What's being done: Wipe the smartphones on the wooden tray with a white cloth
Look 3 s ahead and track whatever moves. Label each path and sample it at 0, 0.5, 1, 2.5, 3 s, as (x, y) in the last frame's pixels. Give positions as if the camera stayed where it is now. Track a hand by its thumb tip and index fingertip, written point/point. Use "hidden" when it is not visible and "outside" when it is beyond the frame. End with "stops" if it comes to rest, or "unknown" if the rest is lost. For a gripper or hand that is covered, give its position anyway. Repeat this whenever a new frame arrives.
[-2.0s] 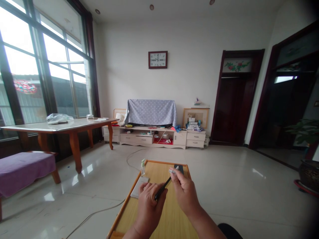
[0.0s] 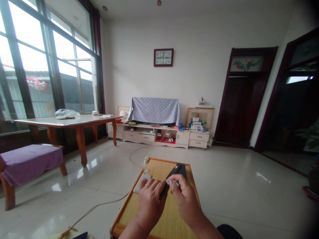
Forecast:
small white cloth: (170, 181) (174, 179) (177, 178) (181, 172) (183, 171)
left hand: (167, 190)/(169, 184) (168, 191)/(171, 185) (169, 192)/(171, 186) (168, 192)/(171, 187) (168, 191)/(168, 190)
right hand: (173, 181)/(172, 180) (177, 179)/(176, 178) (179, 179)/(178, 177) (180, 176)/(179, 175) (183, 174)/(182, 172)

